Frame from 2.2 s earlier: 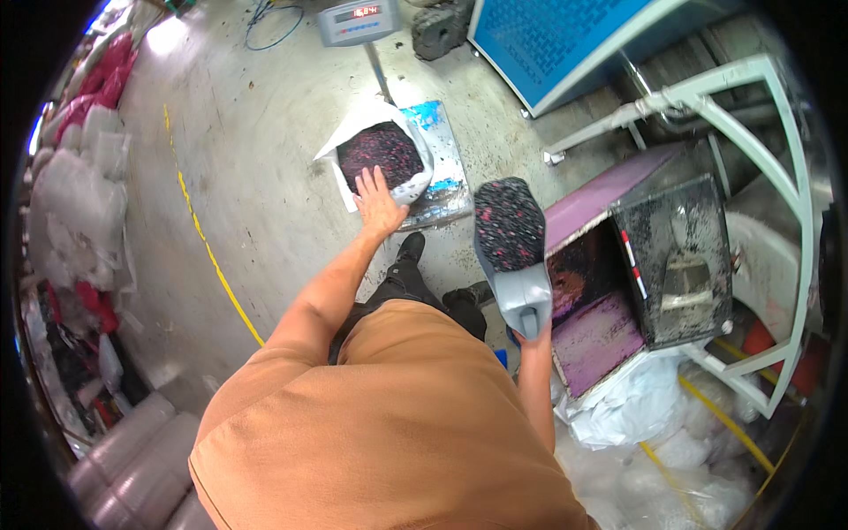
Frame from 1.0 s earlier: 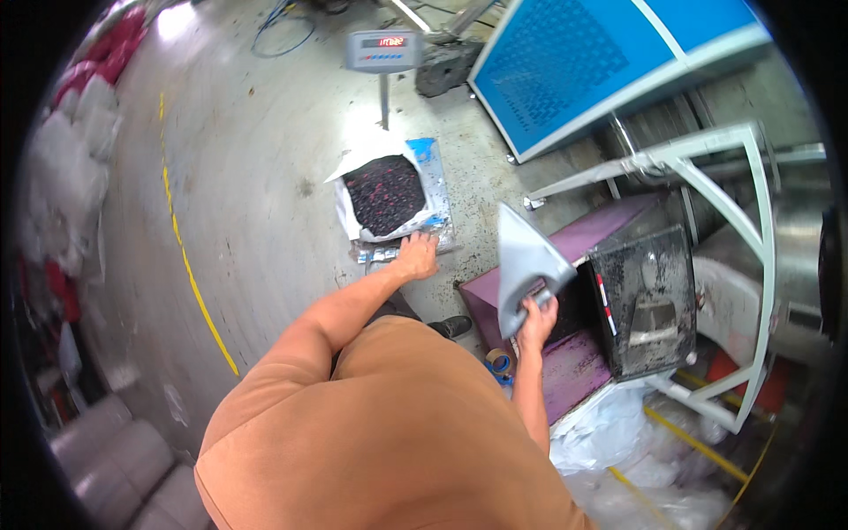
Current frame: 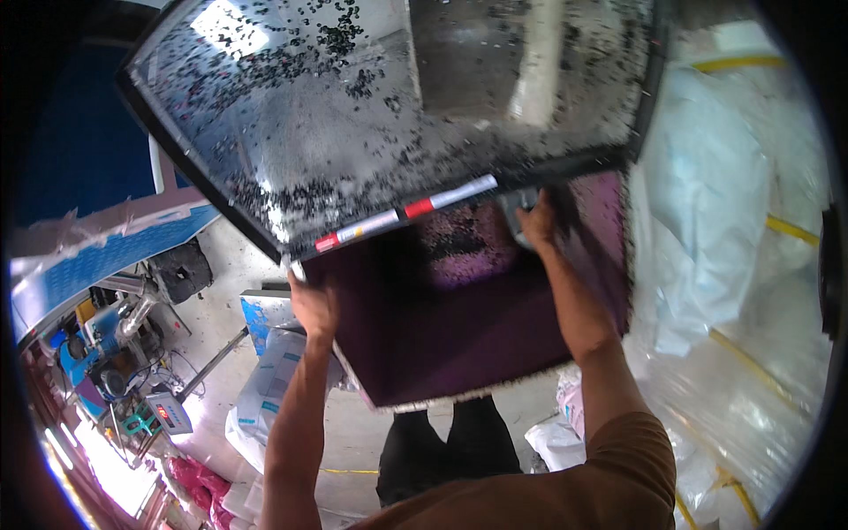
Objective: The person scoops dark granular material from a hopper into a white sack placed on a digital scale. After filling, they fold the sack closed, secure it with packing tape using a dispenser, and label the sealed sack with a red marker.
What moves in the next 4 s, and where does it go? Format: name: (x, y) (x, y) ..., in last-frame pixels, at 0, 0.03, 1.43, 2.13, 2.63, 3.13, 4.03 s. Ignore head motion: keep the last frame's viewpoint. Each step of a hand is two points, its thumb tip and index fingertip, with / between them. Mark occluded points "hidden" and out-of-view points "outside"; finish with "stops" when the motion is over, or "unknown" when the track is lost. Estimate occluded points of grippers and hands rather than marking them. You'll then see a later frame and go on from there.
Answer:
gray plastic scoop: (519, 215) (520, 214) hidden hidden hidden (496, 300) (279, 457)
left hand: (325, 276)/(291, 267) (326, 276)/(292, 267) (326, 289)/(302, 281) (328, 285)/(299, 273) (333, 276)/(294, 266) (341, 306)/(296, 289) (337, 464)/(312, 452)

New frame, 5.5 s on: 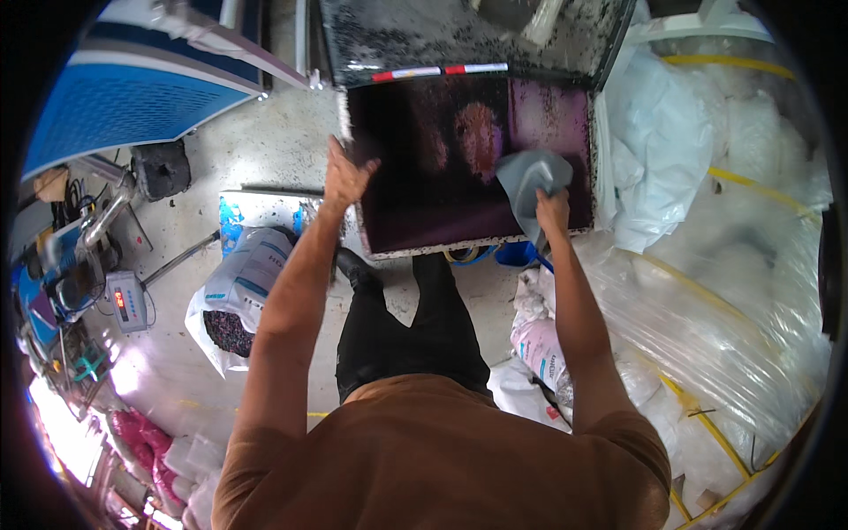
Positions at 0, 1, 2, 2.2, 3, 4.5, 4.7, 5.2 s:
gray plastic scoop: (533, 188) (438, 190) (417, 231) (325, 280) (218, 357) hidden hidden hidden
left hand: (375, 160)/(334, 138) (368, 157)/(335, 137) (326, 281)/(316, 268) (294, 352)/(289, 349) (294, 385)/(297, 383) (363, 131)/(338, 119) (369, 130)/(350, 116) (369, 122)/(346, 112)
right hand: (537, 191)/(558, 183) (457, 184)/(464, 176) (455, 246)/(442, 246) (362, 272)/(359, 276) (232, 360)/(203, 328) (489, 138)/(500, 132) (483, 141)/(493, 135) (467, 156)/(474, 151)

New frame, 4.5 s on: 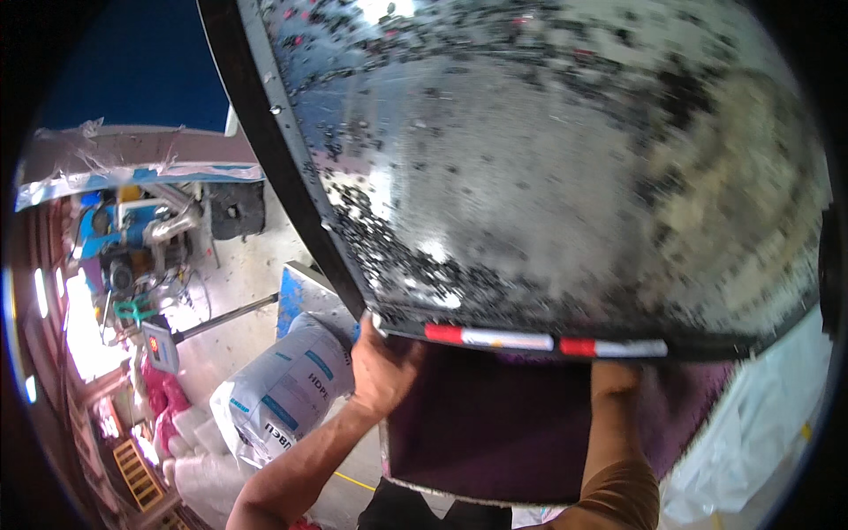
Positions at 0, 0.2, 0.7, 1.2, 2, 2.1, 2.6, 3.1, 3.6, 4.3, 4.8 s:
gray plastic scoop: hidden hidden hidden (532, 357) (422, 486) (356, 477) (274, 457) (271, 444) (258, 454) (255, 450) (252, 453)
left hand: (420, 342)/(391, 308) (429, 343)/(408, 312) (429, 339)/(401, 309) (417, 332)/(381, 296) (339, 475)/(338, 449) (318, 478)/(317, 464) (344, 492)/(350, 489) (314, 476)/(325, 471) (334, 479)/(343, 476) (328, 475)/(337, 472) (329, 474)/(339, 471)
right hand: (602, 306)/(616, 299) (593, 305)/(607, 298) (567, 324)/(578, 317) (579, 369)/(579, 362) (418, 494)/(411, 483) (362, 487)/(359, 481) (286, 468)/(291, 470) (280, 451)/(283, 456) (266, 463)/(269, 465) (256, 457)/(265, 458) (255, 460)/(260, 460)

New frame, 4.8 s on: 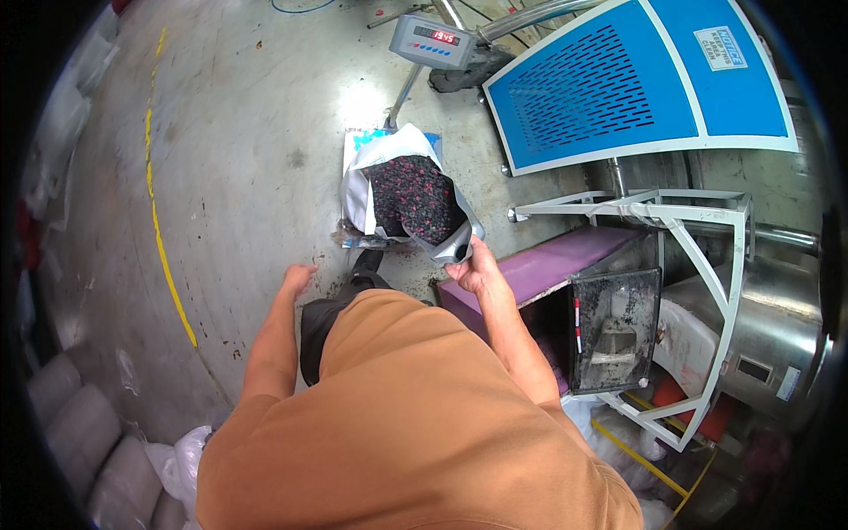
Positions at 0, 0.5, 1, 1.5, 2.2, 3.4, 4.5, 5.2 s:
gray plastic scoop: (441, 219) (442, 222) (442, 220) (446, 220) (449, 220) (452, 215) stops
right hand: (464, 235)/(451, 234) (466, 237)/(453, 235) (469, 237)/(457, 235) (471, 235)/(457, 234) (470, 229)/(461, 230) (475, 225)/(466, 226) stops

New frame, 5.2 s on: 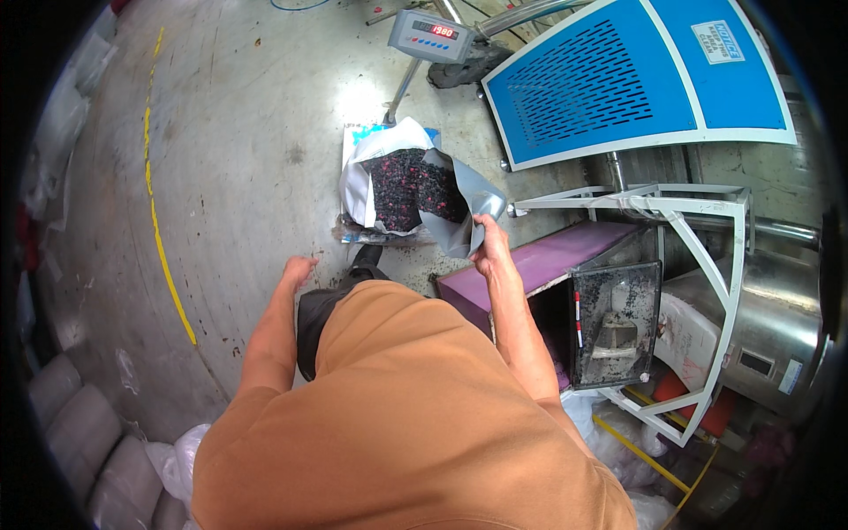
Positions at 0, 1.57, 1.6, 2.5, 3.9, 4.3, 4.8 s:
gray plastic scoop: (458, 205) (463, 200) (463, 200) (463, 199) (464, 187) (459, 193) (545, 261)
left hand: (317, 260)/(313, 264) (319, 259)/(315, 264) (319, 259)/(314, 264) (319, 258)/(316, 266) (320, 261)/(315, 267) (318, 262)/(312, 266) (321, 286)/(316, 295)
right hand: (477, 214)/(471, 216) (480, 210)/(473, 216) (480, 211)/(473, 216) (478, 209)/(471, 216) (474, 206)/(495, 204) (470, 211)/(492, 203) (552, 296)/(541, 286)

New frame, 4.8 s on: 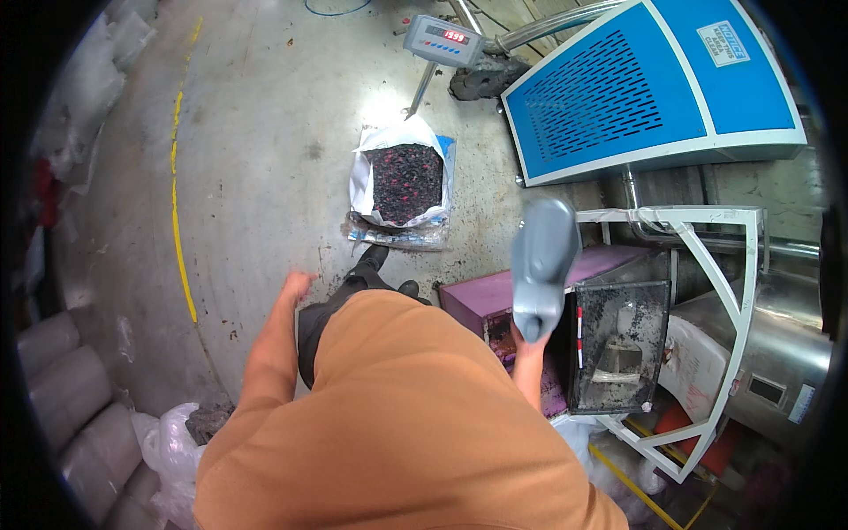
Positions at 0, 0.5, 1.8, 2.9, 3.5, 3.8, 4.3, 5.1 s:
gray plastic scoop: (543, 268) (543, 379) hidden hidden hidden hidden hidden hidden
left hand: (317, 273)/(312, 282) (328, 265)/(324, 267) (349, 224)/(354, 226) (351, 135)/(347, 140) (371, 170)/(339, 157) (348, 170)/(333, 152) (325, 157)/(317, 146) (363, 195)/(385, 182)
right hand: (548, 305)/(538, 294) (549, 382)/(537, 374) (419, 138)/(425, 146) (470, 175)/(470, 180) (460, 173)/(461, 180) (459, 174)/(461, 182) (474, 188)/(481, 189) (437, 205)/(436, 187)

